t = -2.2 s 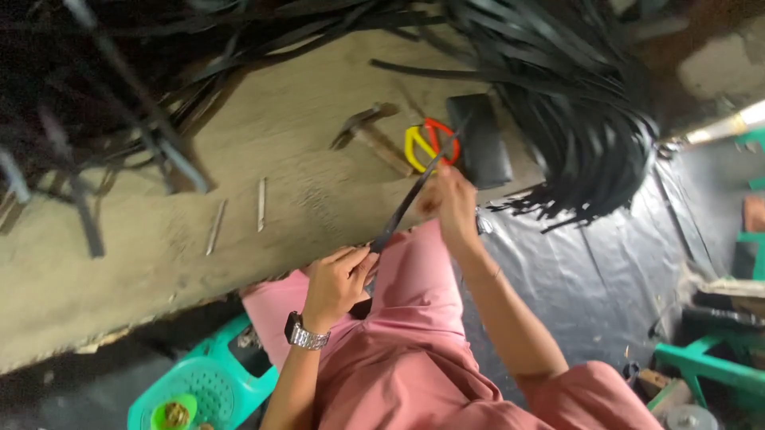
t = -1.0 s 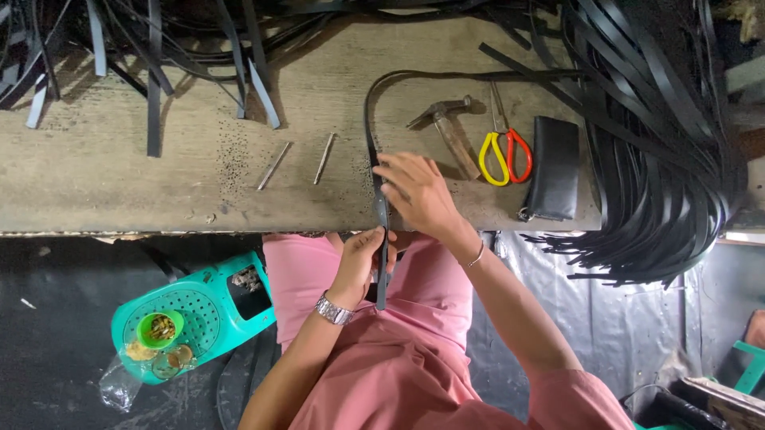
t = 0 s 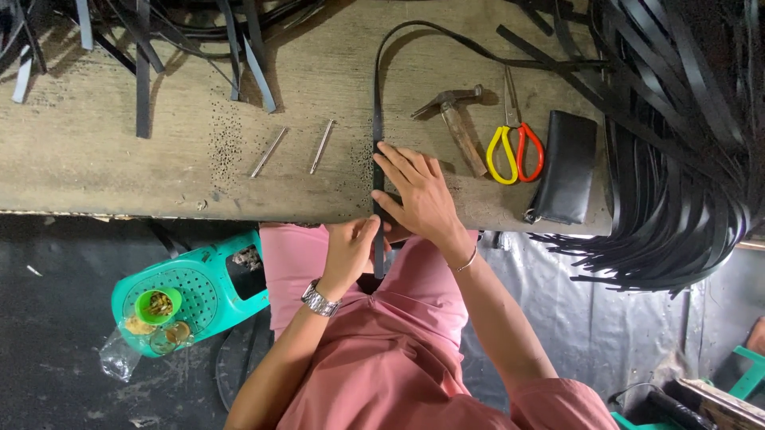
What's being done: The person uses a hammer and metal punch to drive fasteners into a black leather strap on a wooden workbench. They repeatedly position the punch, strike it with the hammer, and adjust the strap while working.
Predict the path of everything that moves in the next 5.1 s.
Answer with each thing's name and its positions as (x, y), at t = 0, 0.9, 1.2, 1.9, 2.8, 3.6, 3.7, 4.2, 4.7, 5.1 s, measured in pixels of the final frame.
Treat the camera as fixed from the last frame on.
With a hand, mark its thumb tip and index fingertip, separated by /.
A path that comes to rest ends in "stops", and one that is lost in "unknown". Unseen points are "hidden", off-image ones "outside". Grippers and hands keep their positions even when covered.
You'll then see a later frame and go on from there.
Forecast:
shiny silver metal punch: (322, 146) (322, 146) (322, 146) (322, 138) (348, 148) (368, 164) stops
left hand: (383, 218)/(390, 241) (382, 237)/(387, 254) (380, 238)/(378, 263) (323, 146)/(317, 146) (355, 147)/(359, 146) (371, 163)/(370, 169) stops
right hand: (372, 191)/(375, 156) (372, 196)/(371, 155) (367, 210)/(371, 160) stops

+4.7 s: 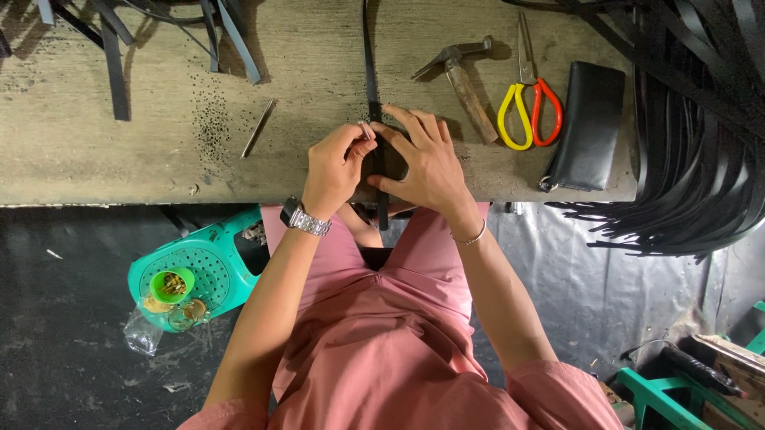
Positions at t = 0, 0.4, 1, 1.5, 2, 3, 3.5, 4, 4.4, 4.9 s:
wooden-handled hammer: (465, 90) (465, 90) (465, 90) (471, 92) (435, 159) (486, 166) (439, 169) (442, 158) (482, 90) (483, 99)
shiny silver metal punch: (367, 131) (367, 130) (377, 138) (381, 149) (386, 145) (386, 148) (384, 147) (390, 149) (386, 148) (363, 132)
left hand: (373, 138)/(371, 141) (375, 136)/(371, 140) (381, 145)/(377, 148) (380, 143)/(384, 153) (378, 145)/(387, 155) (382, 148)/(384, 158) (381, 149)/(385, 157) (383, 149)/(386, 156) (388, 154)/(388, 151) (372, 129)/(374, 134)
right hand: (366, 178)/(373, 127) (365, 181)/(374, 129) (399, 142)/(421, 100) (463, 112)/(482, 106) (434, 190)/(452, 196) (449, 209)/(467, 206) (446, 206)/(463, 216) (423, 194)/(441, 197) (479, 123)/(493, 96) (369, 178)/(387, 150)

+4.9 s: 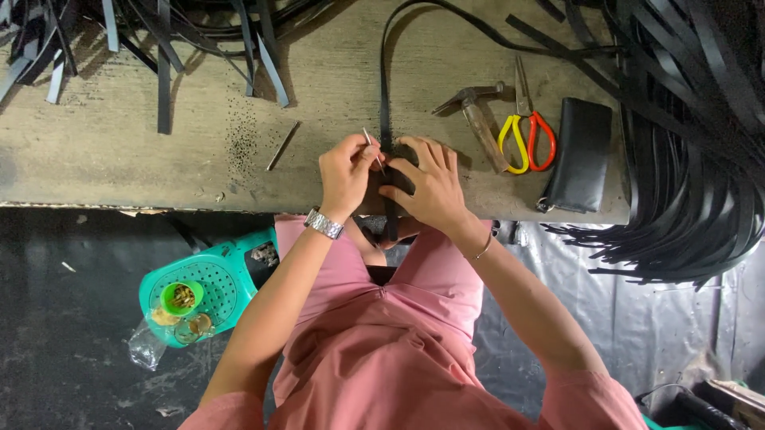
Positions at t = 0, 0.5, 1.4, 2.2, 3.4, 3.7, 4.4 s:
wooden-handled hammer: (478, 124) (478, 124) (478, 124) (501, 135) (455, 143) (490, 113) (478, 129)
shiny silver metal punch: (373, 149) (373, 141) (379, 142) (389, 149) (394, 153) (392, 150) (337, 118)
left hand: (381, 148)/(383, 153) (375, 131)/(376, 135) (384, 141)/(387, 149) (385, 151)/(392, 157) (385, 158)/(391, 160) (395, 158)/(393, 161) (328, 111)/(339, 117)
right hand: (376, 192)/(393, 167) (378, 192)/(390, 146) (377, 191)/(392, 147) (477, 160)/(492, 167) (447, 169)/(471, 183) (478, 132)/(500, 129) (385, 176)/(387, 153)

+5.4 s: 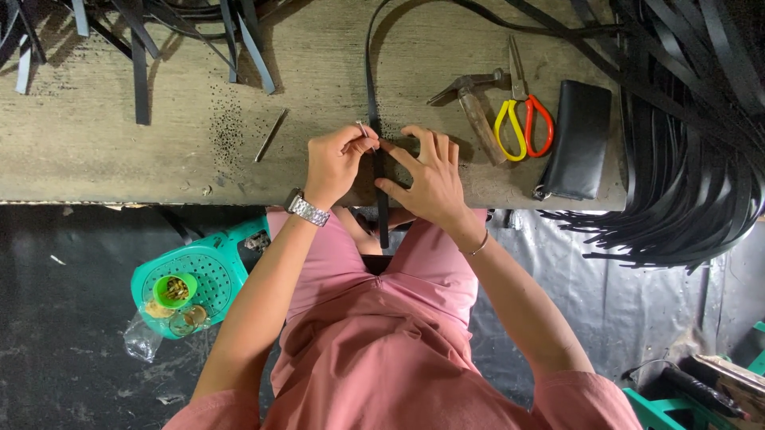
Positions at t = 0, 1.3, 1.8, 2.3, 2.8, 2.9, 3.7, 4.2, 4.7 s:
wooden-handled hammer: (477, 116) (482, 132) (419, 133) (436, 119) (480, 102) stops
shiny silver metal punch: (366, 134) (384, 142) (384, 139) (384, 144) (380, 142) (380, 142) (361, 123) (365, 124) (375, 124)
left hand: (376, 134)/(376, 138) (385, 147)/(383, 154) (383, 145)/(383, 153) (381, 145)/(381, 149) (387, 146)/(381, 152) (386, 146)/(380, 153) (367, 115)/(371, 116) (370, 119)/(375, 125) (369, 128)/(380, 136)
right hand: (375, 183)/(384, 146) (451, 164)/(466, 146) (425, 169)/(426, 155) (427, 149)/(454, 148) (385, 158)/(392, 126) (371, 173)/(382, 136) (368, 175)/(379, 134) (367, 174)/(382, 136) (455, 117)/(484, 92)

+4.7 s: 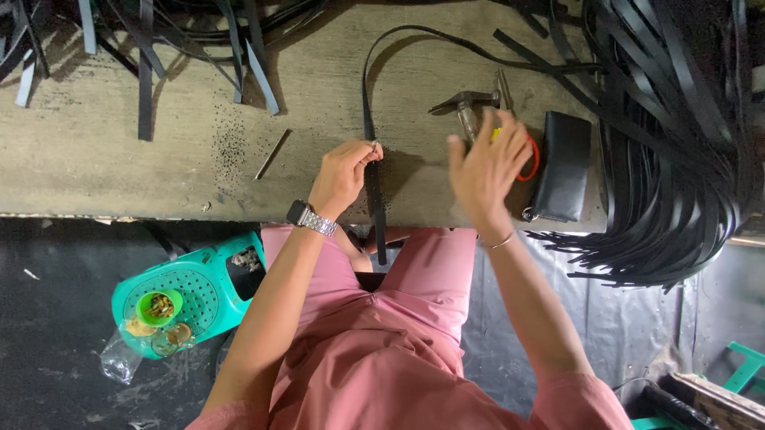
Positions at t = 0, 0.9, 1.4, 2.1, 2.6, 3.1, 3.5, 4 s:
wooden-handled hammer: (471, 125) (466, 136) (447, 145) (459, 136) stops
shiny silver metal punch: (374, 147) (381, 152) (370, 143) (323, 124) (317, 132) (322, 117) stops
darker metal punch: (273, 154) (273, 154) (273, 154) (273, 154) (273, 154) (270, 148) (272, 139) (370, 137)
left hand: (369, 151)/(379, 159) (369, 155)/(380, 162) (374, 149)/(379, 156) (323, 122)/(333, 128) (318, 130)/(327, 133) (274, 152)/(267, 151) (272, 145)/(270, 145) (371, 139)/(370, 136)
right hand: (449, 142)/(476, 121) (456, 166)/(469, 174) (444, 166)/(456, 174) (368, 187)/(386, 148) (365, 189)/(387, 157) (366, 186)/(389, 154) stops

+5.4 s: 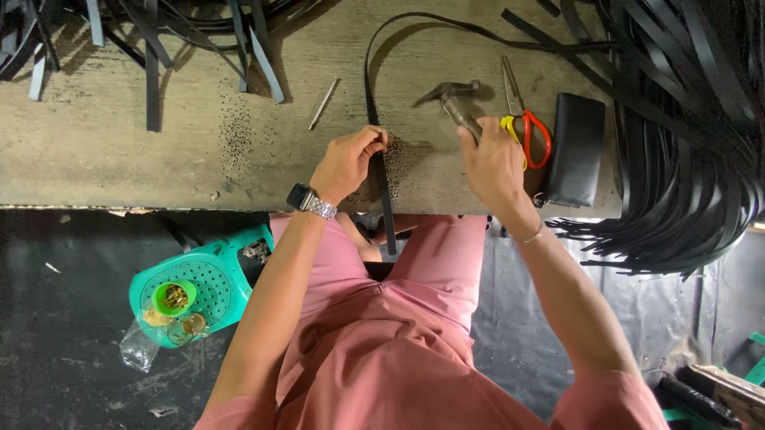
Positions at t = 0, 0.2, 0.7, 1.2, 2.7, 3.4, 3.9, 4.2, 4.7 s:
wooden-handled hammer: (463, 117) (457, 117) (520, 139) (422, 146) (479, 117) stops
darker metal punch: (384, 140) (384, 141) (384, 143) (386, 141) (346, 126) (362, 143) (363, 140) (375, 138) (375, 139)
left hand: (383, 141)/(384, 146) (382, 142)/(383, 150) (385, 142)/(385, 152) (386, 146)/(385, 154) (343, 121)/(350, 121) (362, 139)/(369, 142) (361, 138)/(369, 144) (379, 136)/(383, 141) (382, 140)/(383, 145)
right hand: (458, 132)/(479, 130) (448, 143)/(472, 147) (460, 168)/(473, 173) (411, 183)/(438, 187) (379, 173)/(389, 144) (382, 194)/(396, 166) (383, 183)/(390, 160) (383, 189)/(393, 162) (382, 187)/(396, 164)

